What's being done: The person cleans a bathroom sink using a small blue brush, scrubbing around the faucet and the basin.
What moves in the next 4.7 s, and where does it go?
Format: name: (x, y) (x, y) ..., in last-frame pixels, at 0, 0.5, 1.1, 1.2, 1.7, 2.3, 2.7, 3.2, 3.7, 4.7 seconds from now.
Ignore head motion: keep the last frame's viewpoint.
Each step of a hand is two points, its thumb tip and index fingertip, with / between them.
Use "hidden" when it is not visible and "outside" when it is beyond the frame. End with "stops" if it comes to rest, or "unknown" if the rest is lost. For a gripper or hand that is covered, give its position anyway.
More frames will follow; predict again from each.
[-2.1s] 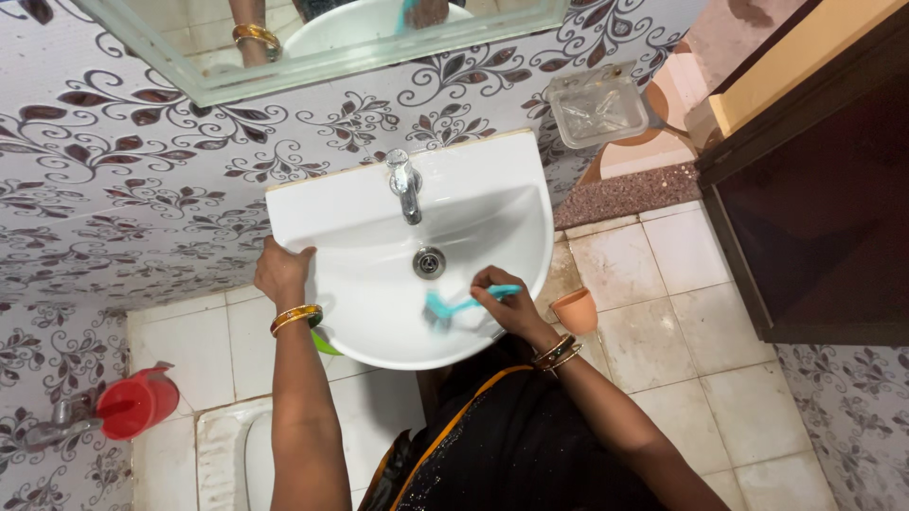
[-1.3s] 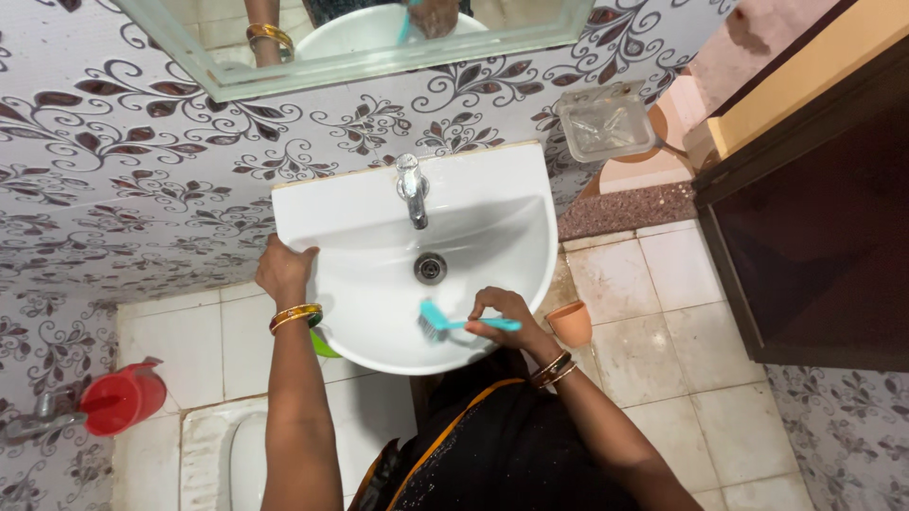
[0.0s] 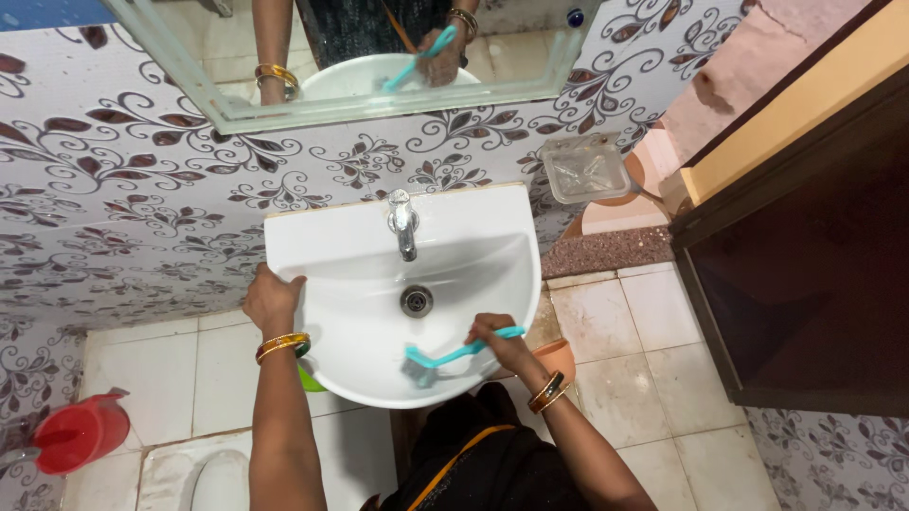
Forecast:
small turquoise scrub brush: (464, 351) (479, 354) (471, 353) (469, 347) (453, 352) (442, 356) (473, 359) (473, 380) (443, 380) (449, 368)
right hand: (469, 331)/(466, 342) (491, 322)/(480, 343) (478, 333)/(472, 345) (473, 324)/(468, 339) (443, 368)/(454, 353) (446, 401)/(437, 367) (473, 399)/(465, 370) (477, 405)/(470, 382) (453, 406)/(442, 390) (447, 378)/(445, 372)

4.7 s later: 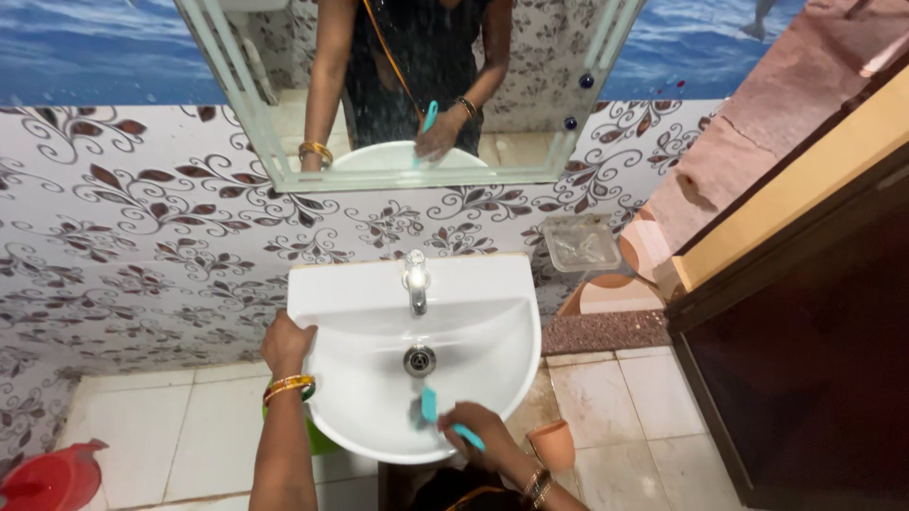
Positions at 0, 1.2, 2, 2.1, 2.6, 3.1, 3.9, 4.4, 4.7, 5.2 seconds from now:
small turquoise scrub brush: (449, 423) (491, 408) (501, 357) (485, 350) (509, 391) (488, 401) (443, 402) (397, 379) (429, 423) (437, 392)
right hand: (446, 433)/(445, 427) (498, 422)/(488, 417) (512, 377)/(492, 366) (496, 370)/(478, 360) (517, 412)/(505, 403) (491, 407)/(480, 406) (446, 418)/(447, 422) (407, 392)/(395, 391) (427, 425)/(429, 430) (439, 396)/(433, 396)

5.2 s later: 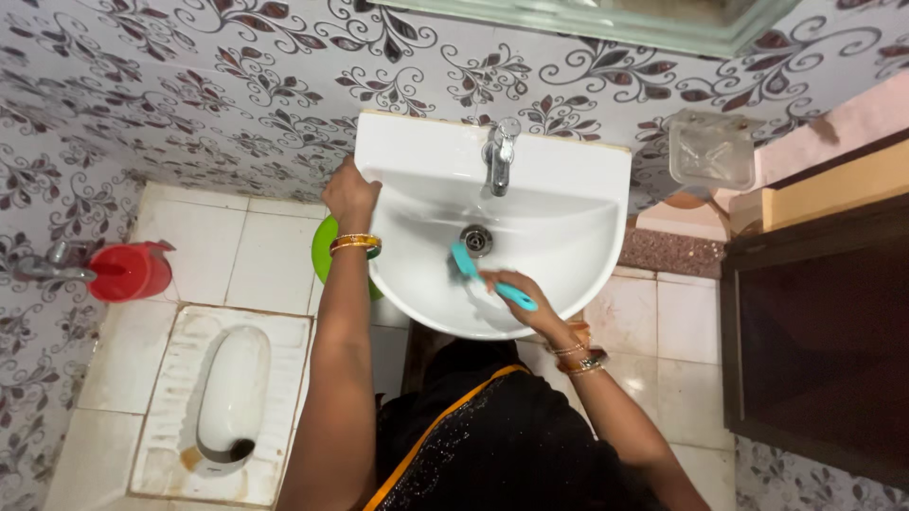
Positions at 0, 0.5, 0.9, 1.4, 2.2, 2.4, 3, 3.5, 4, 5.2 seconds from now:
small turquoise scrub brush: (491, 281) (445, 251) (473, 317) (498, 269) (584, 273) (521, 319) (486, 322) (510, 315) (546, 307) (579, 310)
right hand: (494, 286)/(486, 283) (447, 263)/(437, 261) (484, 327)/(477, 335) (508, 291)/(495, 292) (571, 317)/(569, 295) (528, 331)/(515, 334) (491, 342)/(484, 336) (507, 331)/(500, 327) (524, 345)/(532, 312) (571, 314)/(567, 310)

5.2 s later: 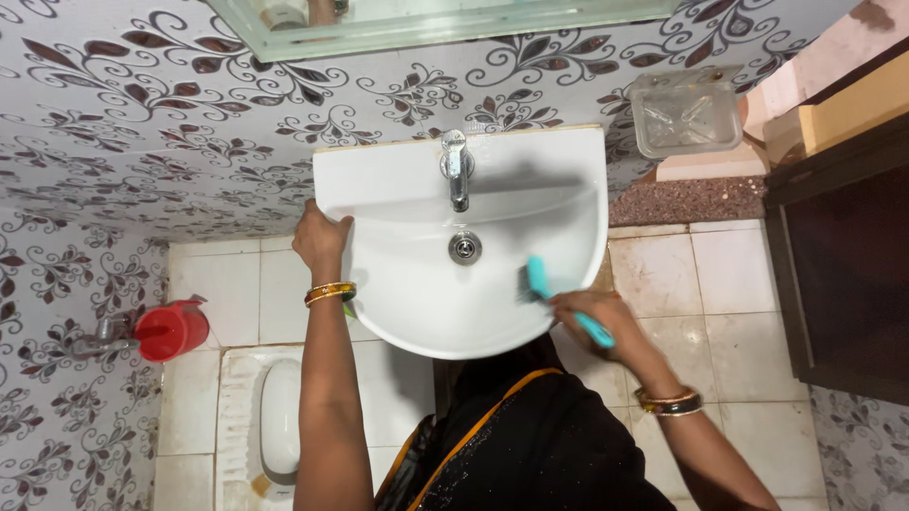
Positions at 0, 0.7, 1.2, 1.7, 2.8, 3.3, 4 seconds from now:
small turquoise scrub brush: (564, 307) (555, 282) (519, 294) (450, 337) (463, 348) (502, 319) (454, 350)
left hand: (351, 221)/(320, 213) (347, 215)/(317, 204) (346, 216)/(316, 205) (346, 214)/(315, 202) (345, 210)/(311, 196) (348, 206)/(300, 189) (345, 206)/(297, 188)
right hand: (556, 313)/(553, 309) (547, 296)/(548, 292) (497, 317)/(517, 317) (439, 372)/(451, 356) (456, 369)/(458, 362) (485, 342)/(496, 334) (456, 381)/(461, 366)

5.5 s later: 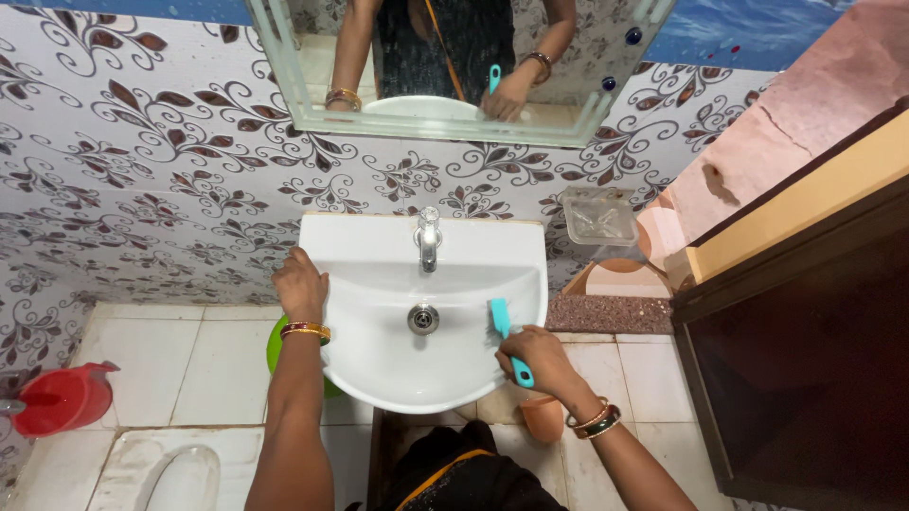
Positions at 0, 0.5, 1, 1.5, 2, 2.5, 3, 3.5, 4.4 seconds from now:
small turquoise scrub brush: (510, 343) (491, 357) (441, 385) (439, 381) (517, 356) (469, 379) (424, 386) (413, 377) (466, 363)
right hand: (496, 358)/(503, 361) (476, 374)/(477, 370) (435, 389)/(433, 394) (435, 381)/(424, 391) (502, 372)/(506, 364) (468, 406)/(456, 384) (420, 403)/(410, 390) (413, 391)/(403, 377) (455, 393)/(451, 373)

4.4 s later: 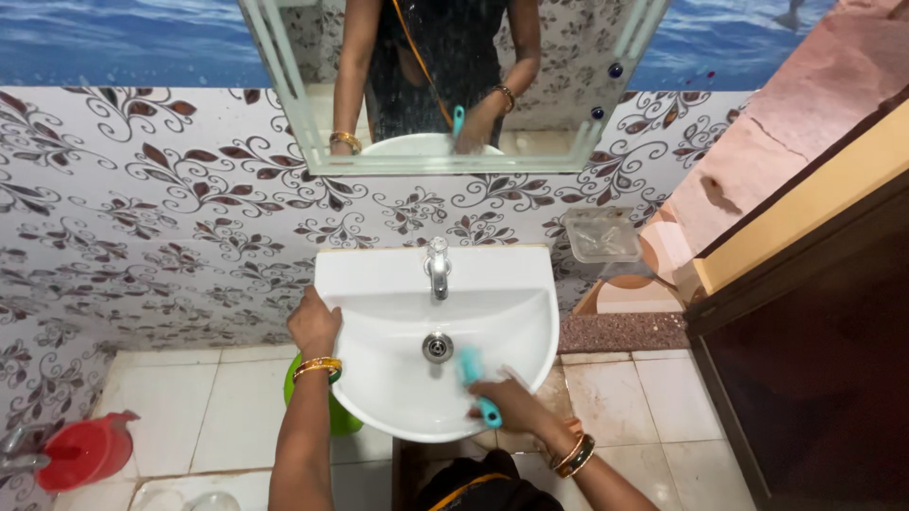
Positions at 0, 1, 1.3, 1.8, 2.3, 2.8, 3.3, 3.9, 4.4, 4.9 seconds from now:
small turquoise scrub brush: (480, 389) (456, 390) (460, 392) (511, 357) (533, 384) (504, 397) (480, 416) (445, 427) (380, 398) (385, 403)
left hand: (339, 309)/(314, 297) (336, 313)/(311, 299) (337, 312)/(311, 298) (334, 311)/(308, 299) (334, 312)/(310, 300) (332, 311)/(309, 291) (511, 453)/(501, 379) (486, 461)/(476, 431) (429, 425)/(415, 429) (426, 436)/(416, 436)
right hand: (472, 419)/(466, 400) (446, 422)/(445, 404) (462, 393)/(452, 396) (510, 382)/(501, 370) (524, 424)/(519, 403) (496, 418)/(492, 409) (489, 422)/(494, 404) (466, 443)/(467, 433) (503, 387)/(516, 358) (507, 375)/(514, 357)

